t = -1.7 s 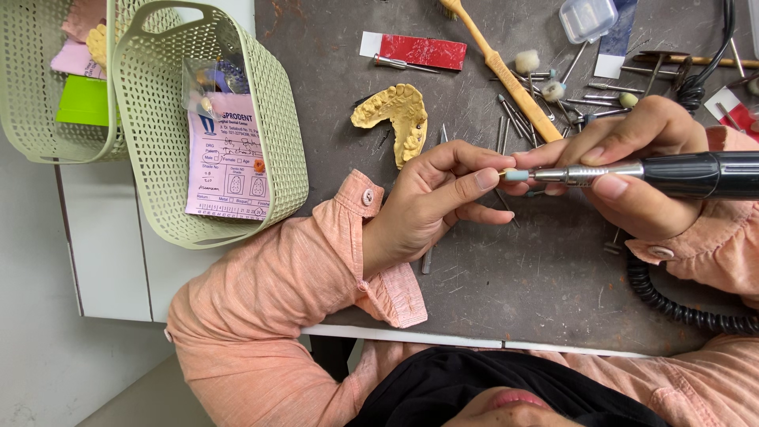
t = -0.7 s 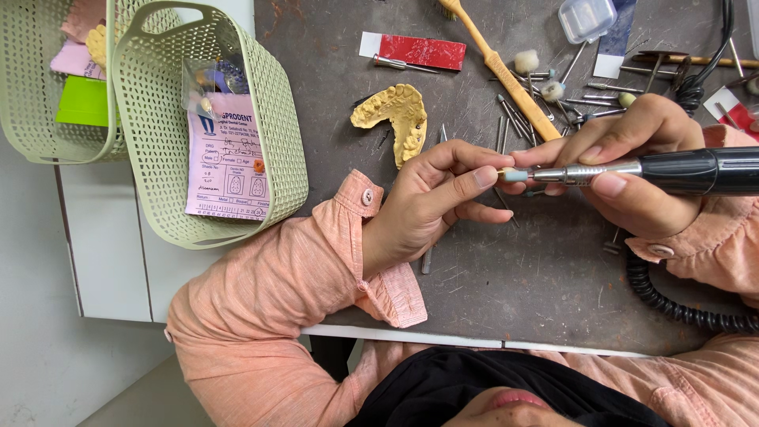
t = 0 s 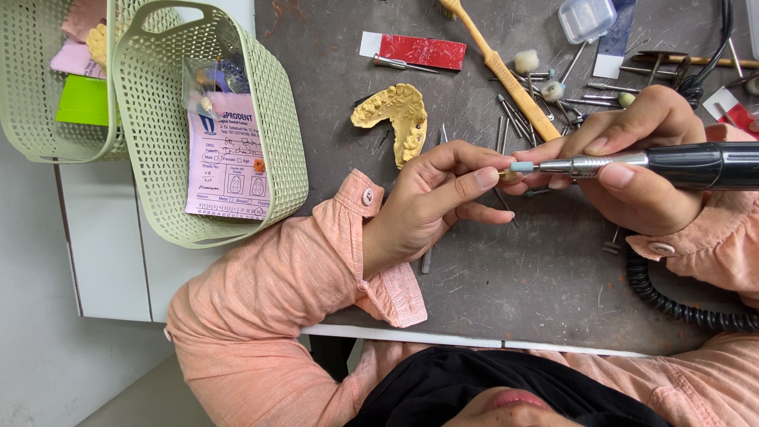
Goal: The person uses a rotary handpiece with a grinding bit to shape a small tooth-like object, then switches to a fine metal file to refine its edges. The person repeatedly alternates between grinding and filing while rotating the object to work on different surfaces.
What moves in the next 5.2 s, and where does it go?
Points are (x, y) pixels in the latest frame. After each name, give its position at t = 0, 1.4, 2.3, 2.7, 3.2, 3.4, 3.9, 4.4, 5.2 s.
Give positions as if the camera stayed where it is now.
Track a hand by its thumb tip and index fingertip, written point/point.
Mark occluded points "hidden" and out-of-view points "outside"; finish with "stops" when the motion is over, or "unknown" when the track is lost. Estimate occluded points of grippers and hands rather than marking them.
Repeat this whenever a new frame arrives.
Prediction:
left hand: (484, 175)/(504, 167) (486, 176)/(502, 168) (489, 179)/(502, 164) (487, 177)/(503, 164) (487, 178)/(494, 145) stops

